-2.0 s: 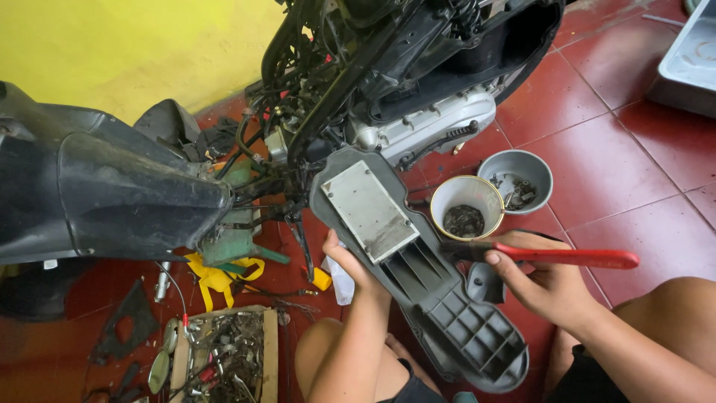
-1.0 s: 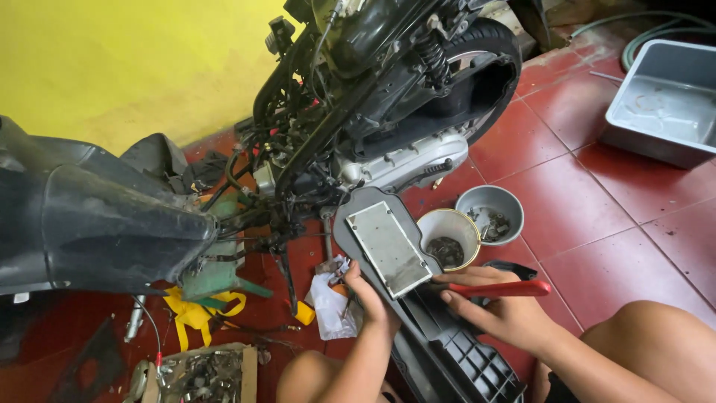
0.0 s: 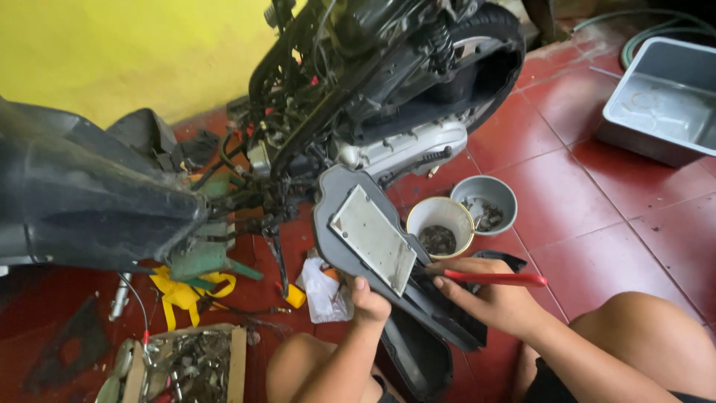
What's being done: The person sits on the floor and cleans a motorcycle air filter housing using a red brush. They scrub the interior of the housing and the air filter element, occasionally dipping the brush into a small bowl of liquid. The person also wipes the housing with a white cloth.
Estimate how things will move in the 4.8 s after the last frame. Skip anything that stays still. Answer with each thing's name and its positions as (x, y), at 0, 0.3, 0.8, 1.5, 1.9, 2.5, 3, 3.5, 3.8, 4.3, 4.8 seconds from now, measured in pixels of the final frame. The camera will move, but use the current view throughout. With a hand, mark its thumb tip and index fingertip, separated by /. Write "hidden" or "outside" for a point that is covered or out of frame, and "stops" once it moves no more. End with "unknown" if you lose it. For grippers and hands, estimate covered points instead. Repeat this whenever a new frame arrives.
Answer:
grey air filter panel: (397, 263) (394, 263) (405, 270) (407, 270) (408, 276) (410, 273) (395, 259) (426, 271) (440, 268) (440, 261) (454, 275)
red-handled brush: (479, 276) (496, 296) (488, 295) (499, 268) (502, 271) (492, 275) (488, 291) (485, 318) (543, 247) (505, 252) (514, 251)
left hand: (360, 279)/(356, 234) (355, 280)/(353, 233) (366, 277)/(367, 229) (351, 266)/(356, 229) (339, 251)/(352, 229) (353, 245)/(375, 219) (344, 252)/(354, 221) (410, 255)/(395, 204) (446, 281)/(418, 211) (453, 277)/(416, 202) (449, 285)/(434, 219)
right hand: (442, 289)/(432, 274) (448, 293)/(437, 273) (444, 298)/(434, 276) (462, 277)/(459, 266) (459, 276)/(454, 269) (450, 270)/(446, 247) (442, 301)/(430, 283) (436, 308)/(423, 287) (484, 238)/(483, 223) (480, 244)/(471, 246) (469, 250)/(474, 245)

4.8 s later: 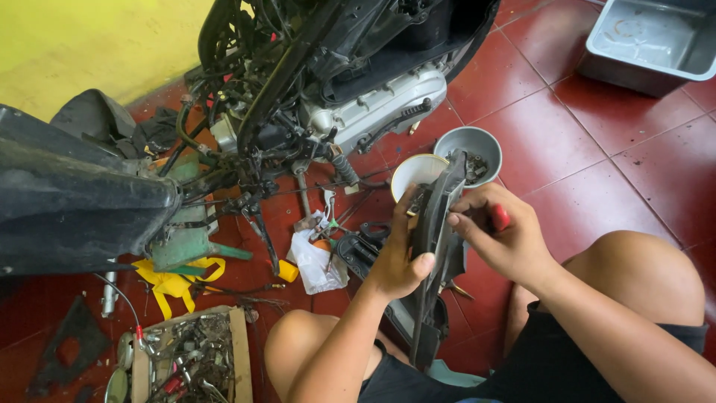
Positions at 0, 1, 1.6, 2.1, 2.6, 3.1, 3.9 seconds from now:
grey air filter panel: (435, 246) (430, 230) (412, 264) (408, 258) (403, 247) (409, 241) (436, 208)
red-handled brush: (494, 216) (508, 206) (454, 238) (444, 258) (467, 225) (448, 242) (504, 213)
left hand: (431, 258)/(411, 189) (436, 263)/(396, 183) (349, 226)/(384, 205) (343, 220)/(360, 200) (364, 248)/(364, 208) (423, 302)/(365, 209) (452, 256)/(398, 195)
right hand: (448, 219)/(452, 214) (460, 210)/(462, 187) (428, 255)/(433, 192) (426, 260)/(421, 234) (424, 246)/(454, 249) (439, 252)/(443, 242) (483, 215)/(461, 219)

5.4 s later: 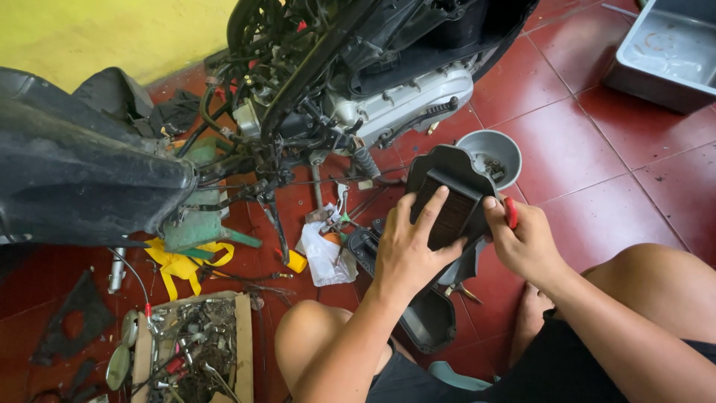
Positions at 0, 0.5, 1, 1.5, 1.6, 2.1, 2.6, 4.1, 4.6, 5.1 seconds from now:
grey air filter panel: (453, 210) (448, 214) (447, 213) (446, 232) (445, 231) (449, 243) (460, 248) (425, 237) (426, 244) (441, 237)
red-handled brush: (510, 215) (503, 218) (500, 216) (493, 217) (488, 218) (485, 219) (477, 217) (512, 222) (470, 253) (493, 239)
left hand: (464, 241)/(446, 187) (463, 243)/(440, 192) (461, 240)/(434, 193) (431, 208)/(429, 180) (432, 211)/(435, 200) (433, 213)/(433, 207) (437, 220)/(440, 207) (393, 196)/(389, 195) (411, 215)/(397, 203) (402, 210)/(396, 198)
right hand: (490, 204)/(490, 239) (484, 206)/(486, 238) (479, 208)/(486, 236) (474, 216)/(490, 239) (472, 216)/(489, 240) (474, 222)/(487, 235) (478, 228)/(489, 232) (492, 205)/(472, 192) (438, 239)/(434, 221) (460, 220)/(453, 209)

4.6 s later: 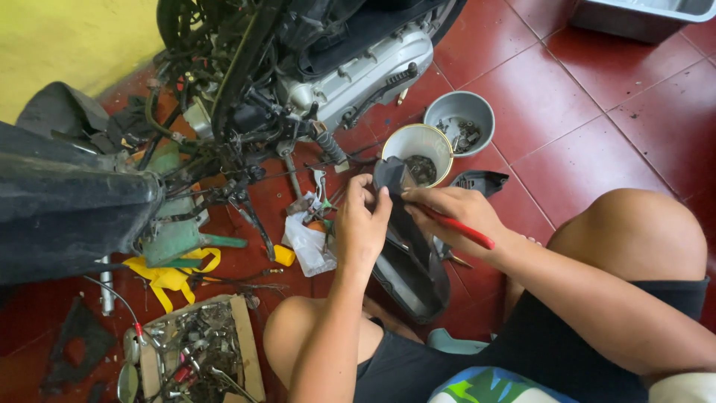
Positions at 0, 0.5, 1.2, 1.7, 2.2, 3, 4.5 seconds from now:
grey air filter panel: (405, 218) (418, 209) (415, 212) (413, 206) (405, 201) stops
red-handled brush: (447, 222) (468, 205) (468, 193) (459, 198) (454, 199) (448, 220) (451, 188)
left hand: (385, 191)/(371, 181) (373, 188)/(367, 177) (375, 194)/(368, 181) (364, 188)/(358, 176) (358, 188)/(346, 175) (353, 187)/(344, 176) (341, 190)/(337, 178)
right hand: (413, 213)/(407, 195) (433, 190)/(425, 179) (428, 178)/(426, 166) (444, 189)/(436, 204) (452, 200)/(456, 205) (413, 219)/(416, 211) (422, 183)/(426, 176)

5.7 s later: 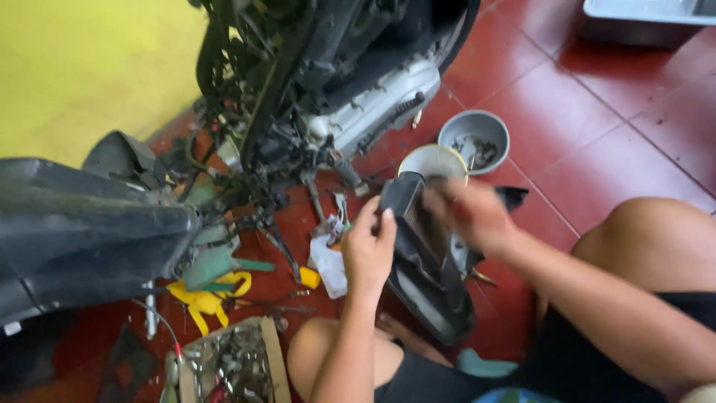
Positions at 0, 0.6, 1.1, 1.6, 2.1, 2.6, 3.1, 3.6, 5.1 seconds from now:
grey air filter panel: (421, 237) (423, 238) (432, 234) (442, 242) (430, 247) (428, 240) (425, 209) (390, 181) (401, 159)
red-handled brush: (453, 209) (475, 195) (480, 181) (474, 208) (462, 212) (468, 225) (449, 269) (447, 225) (483, 180)
left hand: (391, 213)/(384, 198) (412, 218)/(411, 205) (407, 213)/(401, 197) (406, 218)/(403, 202) (416, 222)/(411, 204) (412, 221)/(406, 203) (385, 210)/(377, 191) (336, 206)/(320, 192) (334, 215)/(321, 203)
right hand: (431, 200)/(434, 196) (436, 186)/(440, 182) (438, 172)/(442, 165) (432, 208)/(431, 193) (424, 211)/(425, 195) (427, 206)/(434, 189) (406, 258)/(402, 245) (442, 231)/(445, 223) (463, 182)/(460, 171)

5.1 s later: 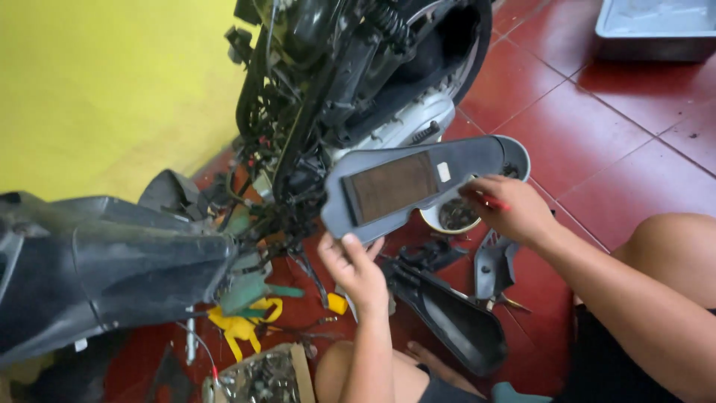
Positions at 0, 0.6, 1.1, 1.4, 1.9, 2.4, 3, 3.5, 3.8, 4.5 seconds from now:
grey air filter panel: (408, 184) (421, 178) (454, 212) (453, 211) (454, 235) (434, 210) (431, 205) (418, 200) (418, 198) (453, 227)
red-handled brush: (488, 201) (585, 135) (597, 131) (603, 148) (498, 206) (516, 183) (529, 189) (548, 157) (557, 150) (496, 223)
left hand: (347, 237)/(335, 226) (317, 240)/(317, 221) (347, 233)/(362, 224) (376, 237)/(379, 228) (398, 237)/(405, 231) (350, 235)/(363, 226) (341, 237)/(354, 232) (326, 239)/(338, 231) (325, 239)/(337, 230) (373, 239)/(386, 231)
right hand: (469, 203)/(466, 193) (563, 118)/(557, 158) (579, 118)/(557, 135) (623, 126)/(561, 125) (473, 213)/(462, 201) (476, 185)/(471, 161) (505, 188)/(496, 193) (523, 152)/(517, 133) (533, 139)/(532, 120) (461, 233)/(444, 203)

